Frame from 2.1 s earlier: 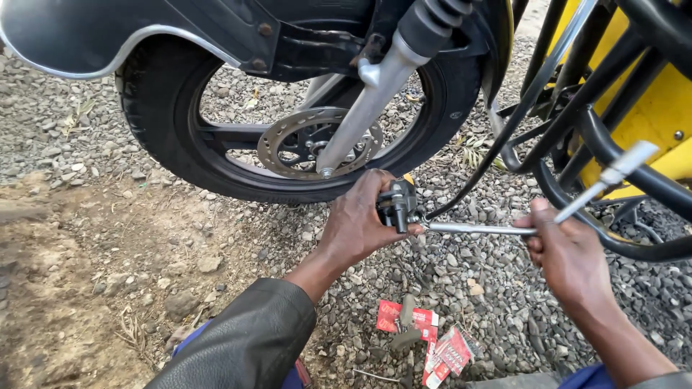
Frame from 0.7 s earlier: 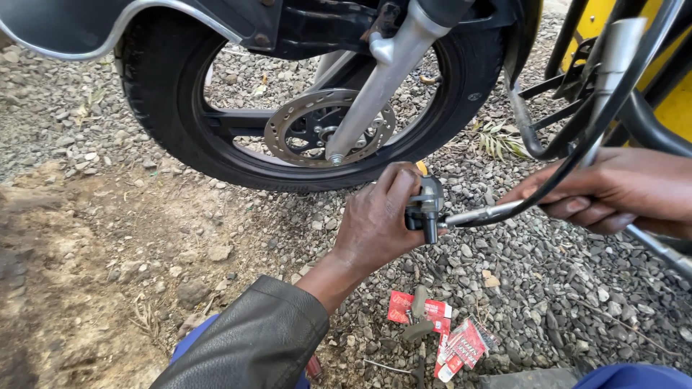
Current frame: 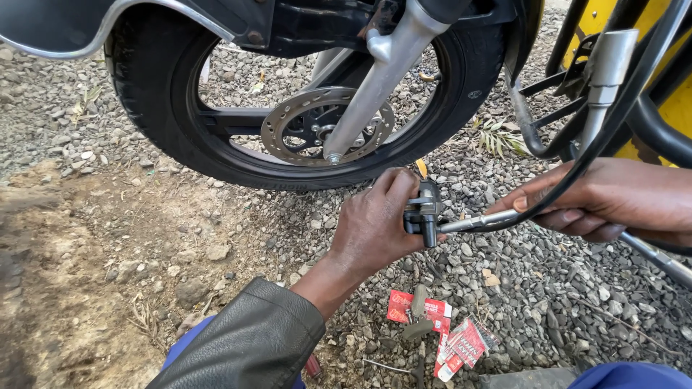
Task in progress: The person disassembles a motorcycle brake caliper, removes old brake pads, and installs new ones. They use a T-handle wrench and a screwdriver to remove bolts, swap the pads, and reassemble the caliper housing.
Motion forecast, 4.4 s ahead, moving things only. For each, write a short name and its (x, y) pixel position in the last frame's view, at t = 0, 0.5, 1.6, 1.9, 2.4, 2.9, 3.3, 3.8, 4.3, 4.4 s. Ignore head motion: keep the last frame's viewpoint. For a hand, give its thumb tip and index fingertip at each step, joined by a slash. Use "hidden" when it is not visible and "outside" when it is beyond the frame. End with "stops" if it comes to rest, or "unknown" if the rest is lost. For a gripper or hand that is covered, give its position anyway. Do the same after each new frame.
black brake caliper: (424, 211) (417, 208) (417, 227) (417, 226) (413, 224) (412, 220) (414, 220) (416, 210) stops
silver three-way socket wrench: (578, 192) (579, 205) (566, 212) (561, 206) (552, 189) (557, 176) (559, 169) (559, 159) stops
left hand: (441, 234)/(411, 193) (420, 215)/(407, 183) (445, 255)/(409, 211) (437, 252)/(408, 209) (437, 251)/(405, 209) (436, 244)/(401, 209) (439, 246)/(402, 208) (445, 233)/(401, 199) (444, 230)/(403, 195) (444, 230)/(402, 194)
right hand: (513, 202)/(488, 225) (518, 208)/(490, 223) (491, 223)/(492, 232) (491, 224)/(484, 226) (535, 210)/(500, 201) (535, 200)/(488, 194) (530, 199)/(493, 190) (544, 174)/(513, 169) (545, 158)/(531, 163) (539, 158)/(526, 162)

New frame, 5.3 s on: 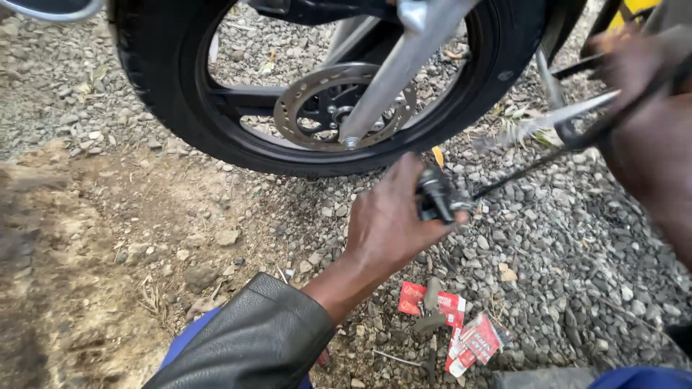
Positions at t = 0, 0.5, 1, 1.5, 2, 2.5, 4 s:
black brake caliper: (436, 194) (428, 198) (431, 191) (475, 222) (492, 245) (451, 216) (465, 204)
silver three-way socket wrench: (622, 94) (500, 249) (449, 286) stops
left hand: (456, 207)/(422, 181) (448, 220)/(416, 186) (460, 217)/(414, 191) (447, 196)/(455, 205) (490, 211)/(493, 204) (454, 177)/(438, 175) (479, 163)/(481, 182)
right hand: (598, 34)/(616, 40) (489, 249)/(496, 257) (423, 239)/(428, 205) (510, 222)/(478, 213) (515, 212)/(485, 204) (486, 209)/(456, 200) (424, 298)/(414, 283)

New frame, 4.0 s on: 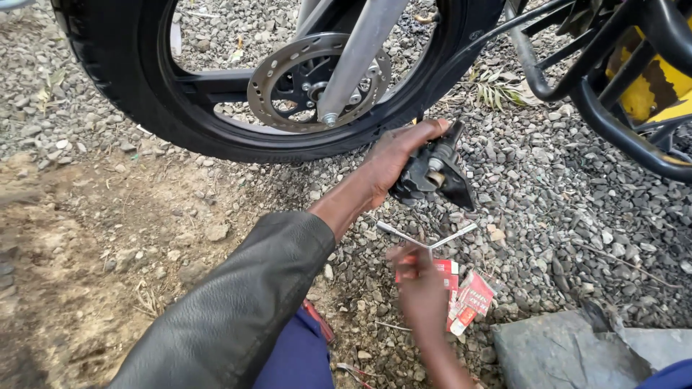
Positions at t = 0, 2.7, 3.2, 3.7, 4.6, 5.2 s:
black brake caliper: (435, 169) (460, 187) (463, 190) (464, 190) (469, 190) (471, 184)
red-handled screwdriver: (309, 309) hidden (480, 267) (479, 259) (476, 239) (473, 244)
left hand: (441, 126)/(448, 146) (458, 137)/(471, 169) (466, 135)/(476, 163) (465, 124)/(489, 172) (459, 135)/(470, 163) (467, 147)/(465, 158)

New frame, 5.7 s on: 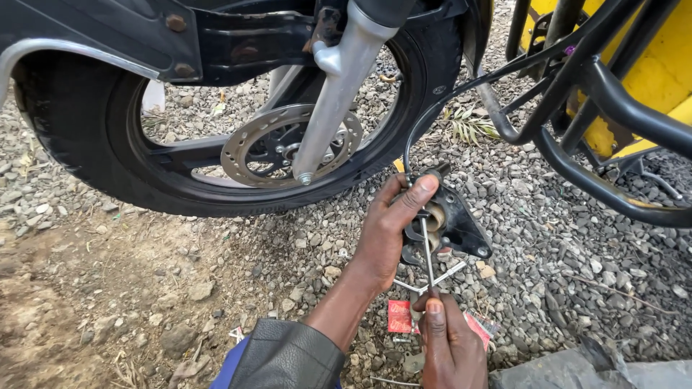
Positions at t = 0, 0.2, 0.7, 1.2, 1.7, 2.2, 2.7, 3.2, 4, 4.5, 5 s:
black brake caliper: (439, 219) (440, 218) (439, 218) (437, 218) (437, 224) (448, 222) (441, 225) (435, 219) (439, 211) (443, 205) (454, 208)
red-handled screwdriver: (431, 286) (428, 288) (421, 292) (417, 291) (415, 294) (428, 291) (438, 302) (425, 304) stops
left hand: (431, 184)/(427, 192) (431, 183)/(429, 189) (429, 184)/(422, 193) (425, 186)/(426, 192) (427, 192)/(426, 192) (442, 189)/(429, 188) (434, 185)/(437, 200) (416, 171)/(451, 192) (413, 161)/(452, 187) (415, 164)/(446, 181) (427, 173)/(454, 178)
right hand: (436, 301)/(412, 314) (433, 306)/(405, 322) (424, 303)/(398, 330) (415, 300)/(396, 335) (417, 296)/(396, 335) (427, 298)/(402, 330) (437, 307)/(424, 341) (426, 319)/(401, 335) (428, 322)/(404, 348) (427, 321)/(404, 348) (427, 318)/(404, 358)

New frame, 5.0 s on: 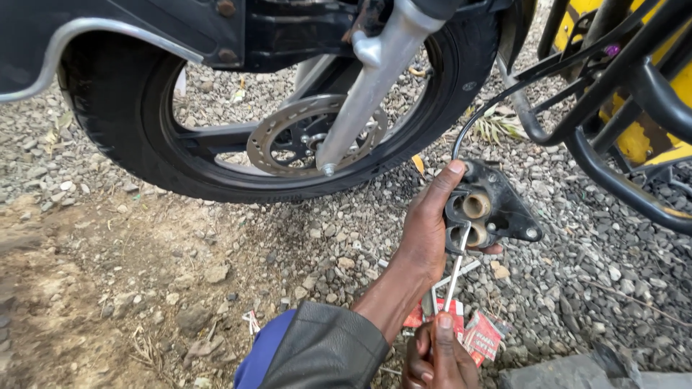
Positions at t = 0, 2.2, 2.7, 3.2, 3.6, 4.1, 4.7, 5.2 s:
black brake caliper: (484, 209) (488, 203) (484, 201) (478, 211) (465, 216) (462, 220) (471, 215) (472, 219)
red-handled screwdriver: (448, 303) hidden (474, 288) (473, 297) (472, 304) (466, 313) (457, 303) (452, 302)
left hand: (461, 171)/(485, 177) (493, 194)/(464, 170) (498, 203)/(437, 159) (494, 230)/(457, 181) (484, 237)/(440, 180) (477, 237)/(438, 185) (484, 227)/(445, 173) (483, 219)/(451, 176)

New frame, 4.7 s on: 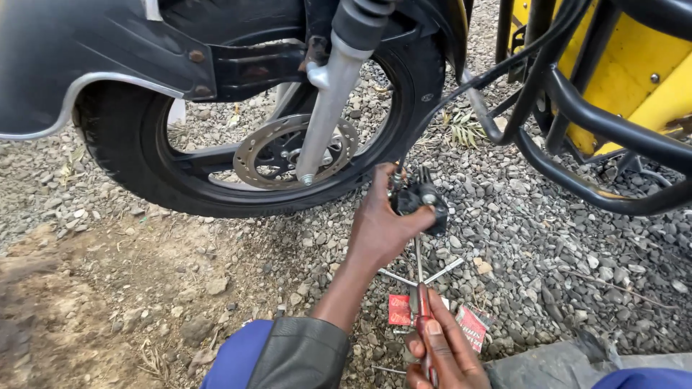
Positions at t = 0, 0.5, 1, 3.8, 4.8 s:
black brake caliper: (419, 205) (421, 208) (416, 214) (400, 239) (367, 242)
silver three-way socket wrench: (418, 285) (418, 285) (418, 285) (418, 285) (437, 264)
red-handled screwdriver: (422, 290) (444, 285) (403, 298) (376, 344) (361, 348)
left hand: (428, 215)/(397, 170) (427, 208)/(402, 173) (426, 219)/(398, 170) (396, 249)/(406, 204) (365, 252)/(381, 203)
right hand: (429, 334)/(430, 293) (415, 334)/(423, 296) (386, 342)/(397, 325) (384, 354)/(395, 348) (443, 266)/(446, 261)

